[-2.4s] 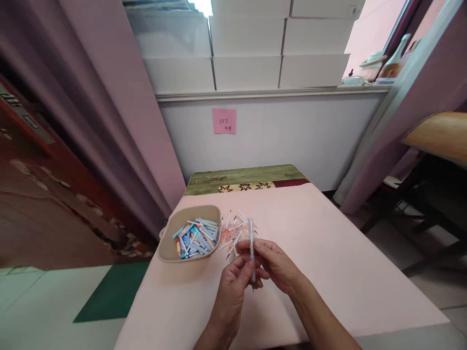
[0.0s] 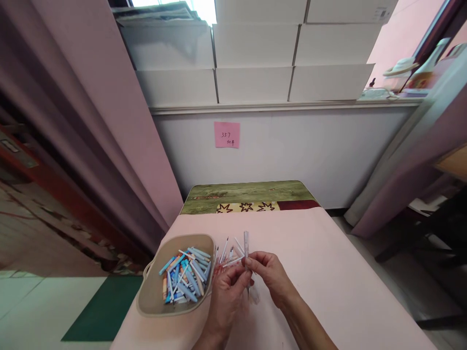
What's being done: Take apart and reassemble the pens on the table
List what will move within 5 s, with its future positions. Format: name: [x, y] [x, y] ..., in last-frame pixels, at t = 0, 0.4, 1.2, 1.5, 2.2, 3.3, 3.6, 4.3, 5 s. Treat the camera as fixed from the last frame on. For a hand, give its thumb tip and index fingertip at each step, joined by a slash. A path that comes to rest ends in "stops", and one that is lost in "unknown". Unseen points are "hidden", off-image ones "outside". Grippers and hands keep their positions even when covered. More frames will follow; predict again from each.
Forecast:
translucent grey pen: [247, 259] [271, 250] [314, 236] [315, 240] stops
translucent grey pen: hidden hidden hidden hidden hidden [254, 285] [255, 284] [260, 275] [250, 280]
white pen refill: hidden hidden hidden hidden hidden [223, 279] [218, 283] [214, 248] [227, 249]
left hand: [253, 270]/[254, 272] [255, 294]/[251, 285] [226, 321]/[226, 319] [224, 325]/[224, 325] [207, 319]/[208, 310] [229, 288]/[227, 283] [223, 285]/[215, 265] [220, 251]/[220, 249] [235, 252]/[232, 248]
right hand: [247, 259]/[246, 268] [271, 249]/[273, 256] [314, 237]/[318, 237] [275, 254]/[274, 256] [234, 276]/[235, 278] [259, 289]/[262, 292] [261, 288]/[262, 294] [264, 280]/[263, 282] [248, 285]/[245, 281]

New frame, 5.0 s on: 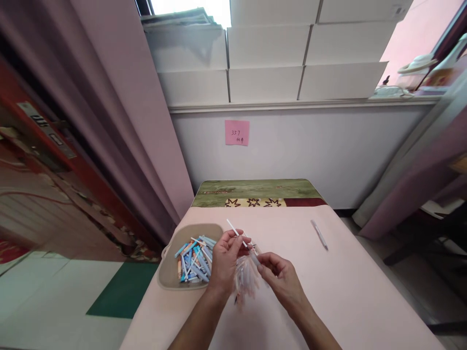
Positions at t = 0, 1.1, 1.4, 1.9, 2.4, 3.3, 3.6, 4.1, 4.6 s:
translucent grey pen: [258, 261] [243, 265] [250, 282] [239, 325] [231, 305] [231, 298] stops
white pen refill: [237, 233] [235, 247] [245, 258] [237, 297] [230, 291] [234, 282] stops
translucent grey pen barrel: hidden hidden hidden [265, 278] [265, 277] [272, 277] [275, 279] [275, 281] [272, 277]
left hand: [245, 235]/[242, 233] [241, 251]/[239, 242] [250, 269]/[250, 255] [240, 316]/[243, 307] [230, 301]/[234, 293] [231, 294]/[236, 289] stops
right hand: [256, 264]/[253, 262] [269, 256]/[265, 259] [263, 265]/[258, 246] [279, 268]/[276, 264] [267, 281]/[267, 276] [274, 280]/[275, 274] stops

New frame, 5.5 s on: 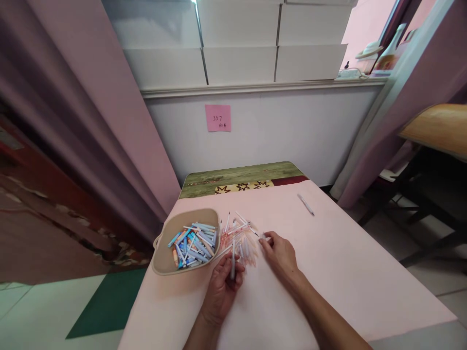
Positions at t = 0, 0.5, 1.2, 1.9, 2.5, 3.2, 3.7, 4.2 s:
translucent grey pen: [233, 264] [232, 262] [233, 254] [233, 271] [239, 276] [227, 271] [230, 261] [245, 267]
white pen refill: [234, 250] [232, 251] [236, 246] [239, 267] [246, 280] [237, 270] [241, 259] hidden
translucent grey pen barrel: [261, 239] hidden hidden hidden hidden [249, 236] [269, 262] [269, 272]
left hand: [232, 261]/[233, 256] [230, 261]/[235, 256] [229, 261]/[232, 253] [230, 277]/[229, 271] [231, 271]/[236, 270] [223, 273]/[224, 267] [227, 261]/[227, 258] [238, 265]/[238, 262]
right hand: [262, 240]/[263, 239] [248, 228]/[245, 228] [244, 228]/[242, 228] [259, 231]/[259, 232] [236, 241]/[234, 241] [247, 234]/[247, 234] [258, 264]/[257, 260] [261, 272]/[264, 270]

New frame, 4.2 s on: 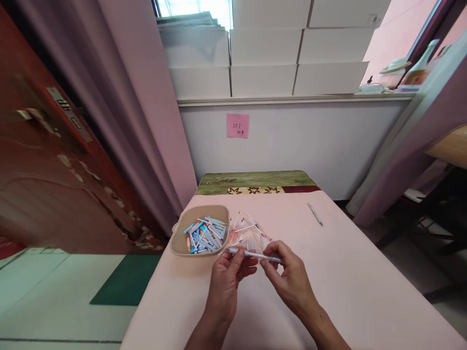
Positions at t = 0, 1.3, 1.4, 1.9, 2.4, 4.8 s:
translucent grey pen: [250, 254] [253, 257] [252, 256] [258, 252] [261, 248] [313, 210]
left hand: [244, 250]/[244, 250] [247, 250]/[247, 251] [248, 250]/[248, 251] [251, 245]/[250, 246] [254, 241]/[254, 243] unknown
right hand: [264, 260]/[266, 259] [257, 262]/[263, 260] [260, 258]/[264, 267] [263, 257]/[264, 256] [265, 257]/[267, 254] [320, 207]/[322, 212]

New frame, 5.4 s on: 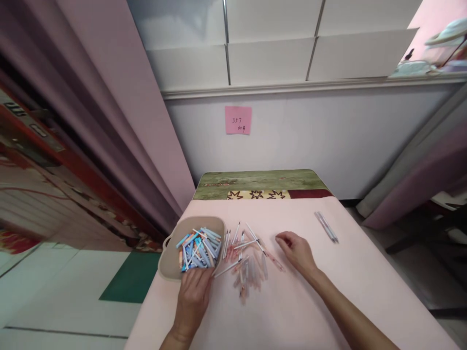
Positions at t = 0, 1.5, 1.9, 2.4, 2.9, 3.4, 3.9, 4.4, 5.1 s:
translucent pink pen barrel: hidden hidden hidden hidden hidden hidden [234, 270] [202, 253] [213, 238]
left hand: [211, 278]/[215, 271] [254, 259]/[241, 240] [258, 261]/[251, 242] [231, 300]/[237, 293] [244, 294]/[249, 288] [241, 300]/[244, 299] [239, 273]/[240, 270] [209, 253]/[208, 249] [221, 239]/[223, 237]
right hand: [279, 239]/[276, 241] [268, 241]/[265, 239] [274, 244]/[271, 248] [271, 256]/[269, 259] [264, 283]/[257, 273] [262, 288]/[265, 292] [257, 280]/[259, 283] [247, 237]/[252, 241] [256, 234]/[255, 239]

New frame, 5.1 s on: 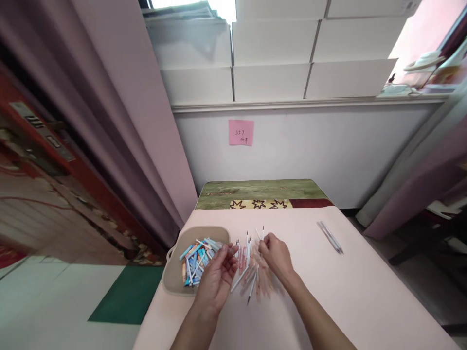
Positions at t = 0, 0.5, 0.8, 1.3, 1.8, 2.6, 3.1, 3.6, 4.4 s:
translucent pink pen barrel: [221, 247] [235, 242] [237, 245] [231, 245] [235, 250] [241, 260] [221, 254] [200, 256] [218, 257]
white pen refill: [260, 239] [281, 261] [292, 255] [287, 260] [263, 258] [257, 264] [232, 255] [219, 253] [237, 257]
translucent pen barrel half: hidden hidden hidden hidden hidden hidden hidden [273, 255] [270, 265]
left hand: [229, 248]/[231, 246] [242, 243]/[243, 239] [241, 247]/[241, 244] [237, 249]/[237, 244] [243, 252]/[244, 251] [250, 259]/[251, 259] [225, 255]/[226, 251] [212, 255]/[214, 246] [227, 255]/[229, 253]
right hand: [263, 243]/[262, 248] [277, 259]/[276, 261] [289, 253]/[287, 251] [290, 256]/[283, 256] [270, 265]/[266, 266] [260, 265]/[258, 253] [287, 252]/[287, 256] [279, 255]/[279, 259] [269, 268]/[272, 270]

